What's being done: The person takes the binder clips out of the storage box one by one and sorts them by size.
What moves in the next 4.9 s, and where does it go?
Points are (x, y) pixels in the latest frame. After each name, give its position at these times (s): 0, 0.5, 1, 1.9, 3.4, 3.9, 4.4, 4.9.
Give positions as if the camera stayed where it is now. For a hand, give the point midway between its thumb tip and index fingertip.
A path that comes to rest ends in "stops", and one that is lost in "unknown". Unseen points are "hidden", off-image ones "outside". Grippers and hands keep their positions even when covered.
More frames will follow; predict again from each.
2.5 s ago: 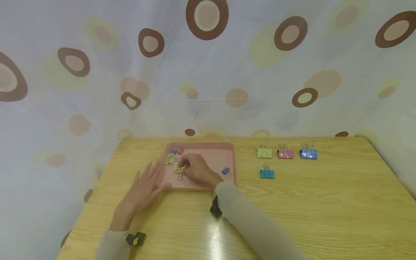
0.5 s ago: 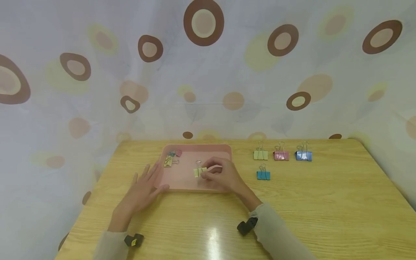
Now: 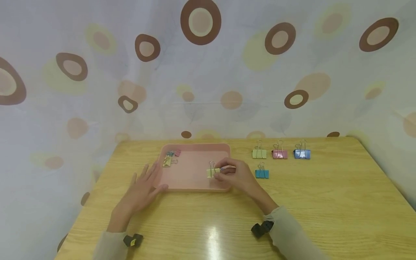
medium yellow binder clip: (213, 173) (225, 172) (240, 168) (269, 165) (284, 174) stops
right hand: (219, 170) (232, 171) (246, 167) (275, 163) (288, 172) (291, 162) (276, 159) (244, 163)

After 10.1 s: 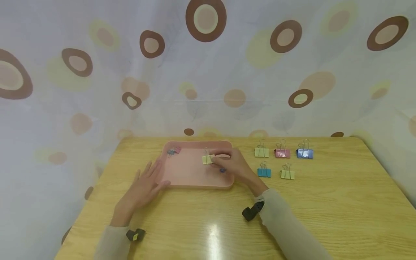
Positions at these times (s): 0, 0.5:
medium yellow binder clip: (208, 159) (220, 164)
right hand: (215, 155) (227, 160)

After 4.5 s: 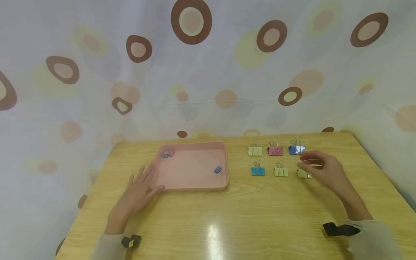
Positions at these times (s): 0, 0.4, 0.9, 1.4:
right hand: (300, 160) (278, 161) (249, 159) (226, 162)

